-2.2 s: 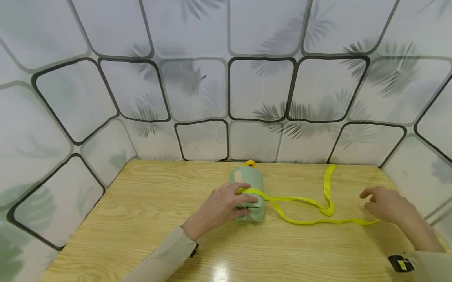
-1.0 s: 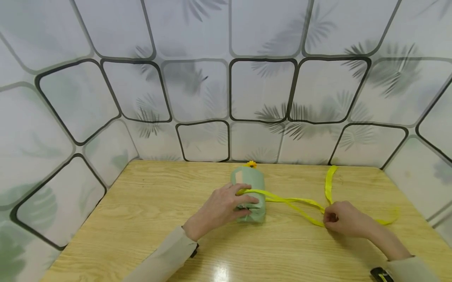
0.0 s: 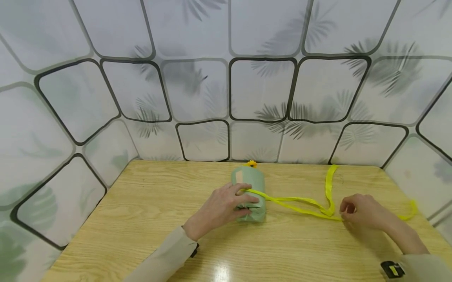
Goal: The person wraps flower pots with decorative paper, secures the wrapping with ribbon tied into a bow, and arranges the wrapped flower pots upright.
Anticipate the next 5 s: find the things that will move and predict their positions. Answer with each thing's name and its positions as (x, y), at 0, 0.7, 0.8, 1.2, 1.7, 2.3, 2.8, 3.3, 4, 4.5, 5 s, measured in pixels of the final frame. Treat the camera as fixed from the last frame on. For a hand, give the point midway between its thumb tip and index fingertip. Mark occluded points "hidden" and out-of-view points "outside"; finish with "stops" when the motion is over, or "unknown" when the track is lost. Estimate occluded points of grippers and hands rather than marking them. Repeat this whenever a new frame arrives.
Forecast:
yellow ribbon: (274, 199) (273, 199) (273, 199) (273, 200) (273, 200) (273, 199) (272, 199) (269, 198) (250, 185) stops
left hand: (254, 208) (254, 206) (253, 203) (252, 203) (252, 203) (251, 204) (252, 204) (252, 204) (246, 205) (241, 205) (240, 199)
right hand: (341, 214) (328, 187) unknown

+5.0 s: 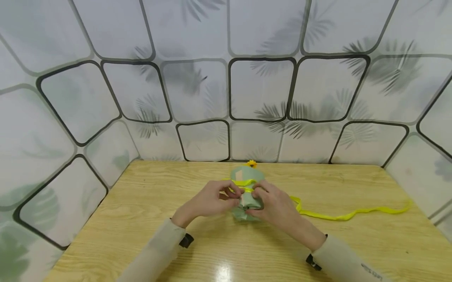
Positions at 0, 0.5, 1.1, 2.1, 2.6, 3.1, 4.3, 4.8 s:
left hand: (240, 199) (236, 181) (222, 189) (195, 190) (207, 186) (236, 183) (218, 190) (205, 189)

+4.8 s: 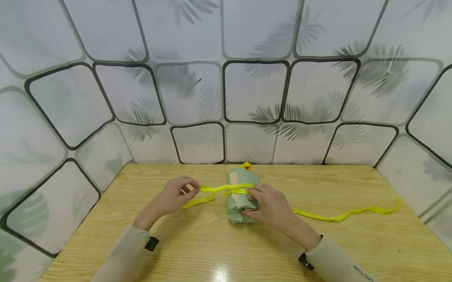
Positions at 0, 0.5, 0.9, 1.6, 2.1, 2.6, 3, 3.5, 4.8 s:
left hand: (200, 191) (198, 196) (195, 198) (226, 184) (236, 188) (240, 193) (242, 191) (244, 192) (244, 188)
right hand: (247, 210) (248, 210) (248, 211) (247, 209) (246, 209) (246, 209) (250, 195) (250, 185) (251, 187)

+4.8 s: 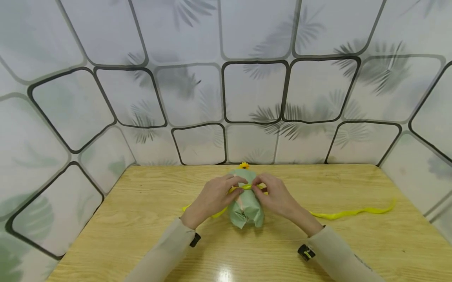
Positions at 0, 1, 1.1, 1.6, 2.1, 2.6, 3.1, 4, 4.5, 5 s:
left hand: (245, 188) (243, 186) (243, 186) (235, 188) stops
right hand: (252, 187) (251, 188) (249, 189) (255, 191) (255, 199) (258, 190) (257, 195) (264, 193) (271, 188) (273, 186)

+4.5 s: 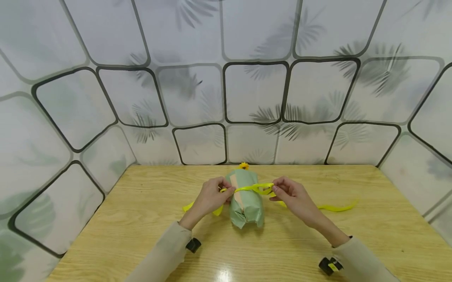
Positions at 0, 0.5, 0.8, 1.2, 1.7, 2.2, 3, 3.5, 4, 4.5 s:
right hand: (271, 187) (273, 186) (270, 190) (267, 196) (275, 190) (282, 184) (288, 180) (280, 194) (284, 196) (292, 195)

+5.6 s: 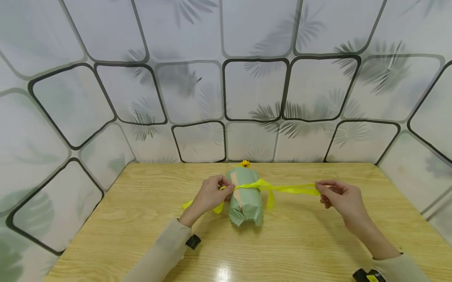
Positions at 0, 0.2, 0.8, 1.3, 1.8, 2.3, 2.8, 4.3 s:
right hand: (315, 184) (320, 181) (323, 179) (325, 178) (331, 177) (307, 194) (306, 201) (353, 187)

